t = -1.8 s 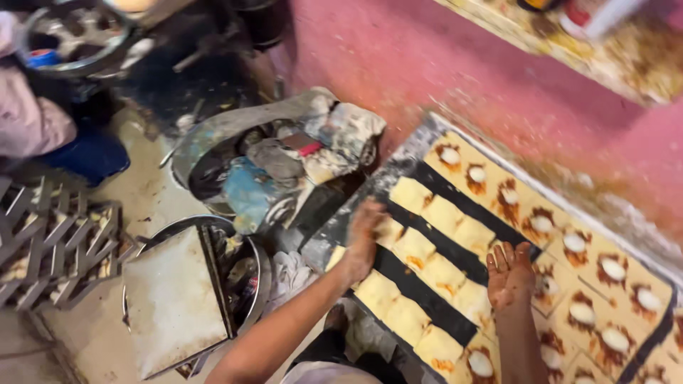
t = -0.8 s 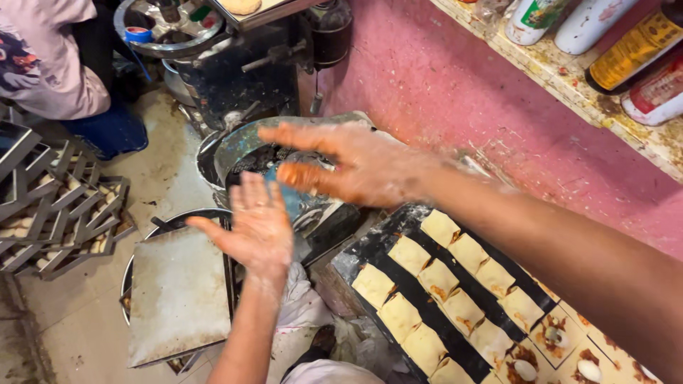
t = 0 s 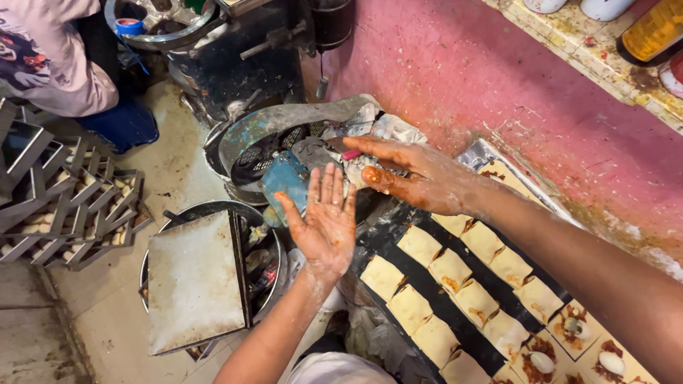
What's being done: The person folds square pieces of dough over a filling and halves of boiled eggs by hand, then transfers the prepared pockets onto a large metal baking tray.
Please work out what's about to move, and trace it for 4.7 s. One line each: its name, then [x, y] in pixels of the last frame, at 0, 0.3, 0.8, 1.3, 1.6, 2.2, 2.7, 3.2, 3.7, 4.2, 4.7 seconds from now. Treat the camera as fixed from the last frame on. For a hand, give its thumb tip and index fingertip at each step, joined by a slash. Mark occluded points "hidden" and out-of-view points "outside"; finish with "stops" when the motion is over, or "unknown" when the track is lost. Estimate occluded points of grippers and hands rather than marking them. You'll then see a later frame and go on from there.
dough square with egg filling: outside outside outside outside outside [501, 372] [505, 377] [500, 378] [481, 377] stops
left hand: [274, 198]/[317, 166] [325, 193]/[354, 173] [443, 235]/[452, 242] [509, 347]/[509, 336] [497, 343]/[497, 336] [503, 355]/[493, 325] [530, 381]/[527, 367] [535, 377]/[535, 370] outside/[483, 383] outside/[522, 374] outside
right hand: [361, 179]/[344, 139] [420, 188]/[391, 157] [557, 370]/[542, 346] outside/[530, 372] [492, 379]/[497, 365] outside/[492, 372] outside/[488, 366] outside/[493, 377] outside outside outside

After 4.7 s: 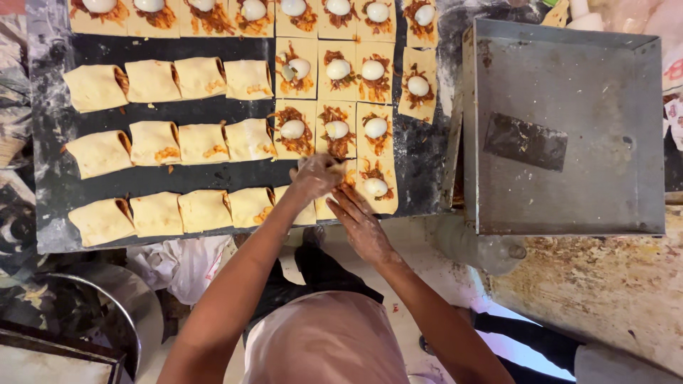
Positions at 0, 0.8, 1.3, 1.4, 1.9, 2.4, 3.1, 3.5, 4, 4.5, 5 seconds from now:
left hand: [341, 174]/[332, 165] [352, 159]/[352, 152] [352, 232]/[342, 199] [348, 237]/[342, 207] [256, 98]/[254, 94] [285, 120]/[272, 107] [306, 99]/[312, 93] [303, 108]/[306, 93] [294, 173]/[285, 148] [300, 139]/[285, 108] [305, 145]/[291, 119]
right hand: [350, 224]/[330, 199] [341, 212]/[320, 193] [400, 183]/[393, 176] [399, 181]/[392, 173] [287, 135]/[277, 110] [293, 147]/[285, 132] [296, 151]/[278, 129] [309, 146]/[288, 137] [309, 167]/[298, 149] [339, 140]/[328, 128] [315, 128]/[320, 111]

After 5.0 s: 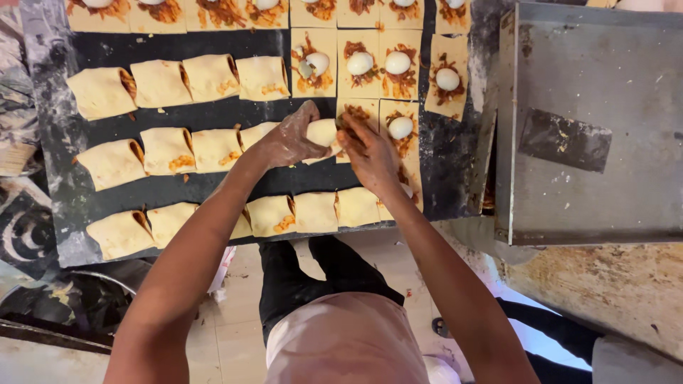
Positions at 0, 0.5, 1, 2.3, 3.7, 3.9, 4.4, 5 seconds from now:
dough square with egg filling: [359, 117] [359, 117] [367, 133] [359, 129] [362, 144] stops
dough square with egg filling: [314, 63] [314, 63] [314, 63] [314, 63] [314, 63] [331, 55] [328, 37] [332, 33]
left hand: [329, 153]/[314, 123] [336, 168]/[325, 133] [331, 126]/[325, 104] [378, 104]/[376, 99] [280, 110]/[277, 103] [288, 58]/[283, 58] [324, 39]/[307, 26] [345, 27]/[344, 22]
right hand: [340, 136]/[346, 116] [336, 128]/[347, 137] [355, 141]/[352, 116] [369, 164]/[343, 143] [346, 114]/[350, 91] [321, 81]/[312, 53] [322, 76]/[314, 56] [334, 87]/[312, 67]

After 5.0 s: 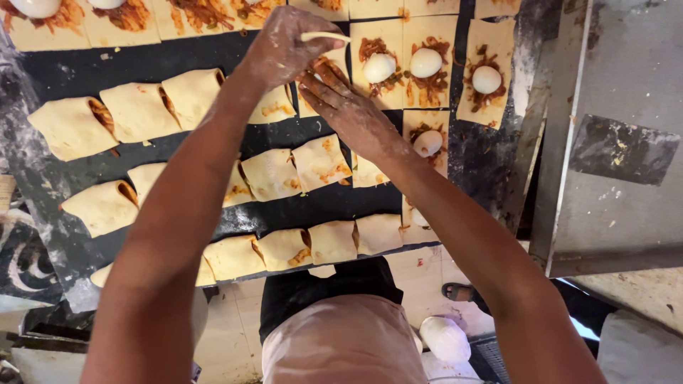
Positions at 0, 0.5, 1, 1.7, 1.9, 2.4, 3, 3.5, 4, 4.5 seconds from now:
dough square with egg filling: [323, 66] [326, 93] [314, 98] stops
dough square with egg filling: [379, 67] [379, 67] [379, 67] [375, 67] [372, 62] [368, 60] [367, 98] [368, 91] stops
dough square with egg filling: [427, 63] [427, 63] [427, 63] [427, 63] [427, 63] [427, 63] [427, 63] [414, 70] [420, 63] [424, 59]
left hand: [340, 41]/[340, 30] [343, 105]/[329, 77] [328, 158]/[312, 124] [366, 50]/[336, 13] [385, 52]/[371, 32] [384, 32]/[388, 24] [371, 163]/[357, 114] [375, 64]/[372, 56] [421, 44]/[396, 15] [440, 29]/[443, 15]
right hand: [332, 110]/[304, 88] [370, 86]/[353, 91] [348, 138]/[328, 125] [370, 111]/[357, 83] [383, 119]/[357, 96] [376, 115]/[345, 84] [387, 148]/[371, 126] [409, 93]/[407, 58] [431, 110]/[400, 88] [423, 109]/[391, 82]

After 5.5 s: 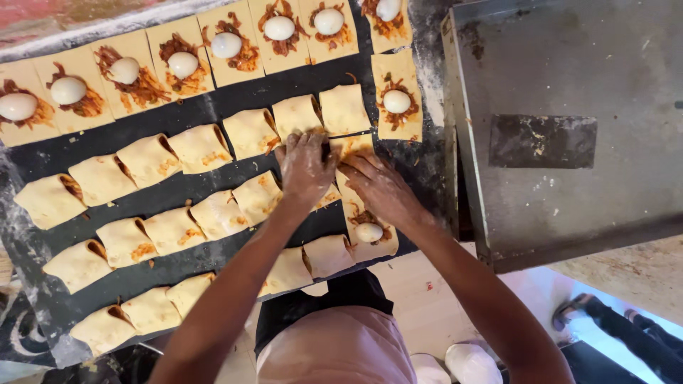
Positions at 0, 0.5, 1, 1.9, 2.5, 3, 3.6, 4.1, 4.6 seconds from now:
dough square with egg filling: [353, 162] [357, 173] [360, 163] [380, 188] [380, 188] [380, 188] [380, 188] [380, 188] [365, 172]
left hand: [336, 150]/[325, 135] [358, 159]/[342, 161] [363, 133]/[372, 124] [358, 213]/[349, 184] [351, 206]/[356, 193] [370, 192]/[371, 184] [374, 180]/[380, 162] [372, 206]/[374, 182] [351, 178]/[356, 160]
right hand: [349, 187]/[342, 167] [367, 206]/[346, 185] [364, 197]/[340, 178] [367, 214]/[359, 190] [379, 204]/[379, 195] [389, 200]/[392, 194] [387, 198]/[389, 191] [397, 196]/[386, 182] [367, 164]/[356, 148]

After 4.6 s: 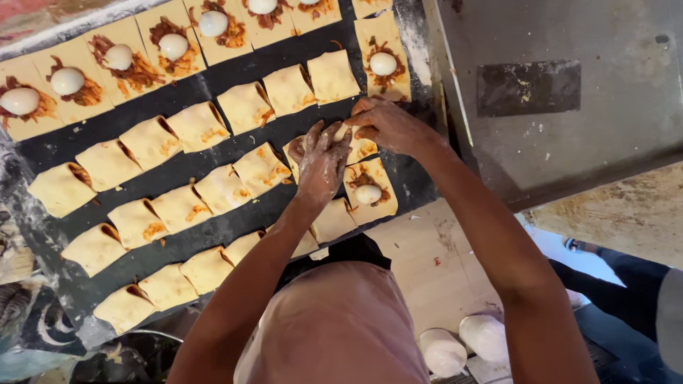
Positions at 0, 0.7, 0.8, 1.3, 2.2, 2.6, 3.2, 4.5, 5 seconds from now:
left hand: [345, 155]/[348, 136] [338, 160]/[342, 142] [336, 163]/[338, 145] [334, 181]/[333, 170] [368, 190]/[362, 193] [377, 183]/[373, 173] [395, 249]/[377, 207] [375, 32]/[365, 20] [388, 41]/[387, 40]
right hand: [359, 139]/[347, 125] [353, 136]/[341, 123] [360, 135]/[326, 122] [369, 144]/[349, 131] [380, 235]/[356, 218] [374, 232]/[351, 213] [413, 210]/[404, 197] [382, 70]/[372, 56] [386, 85]/[370, 63]

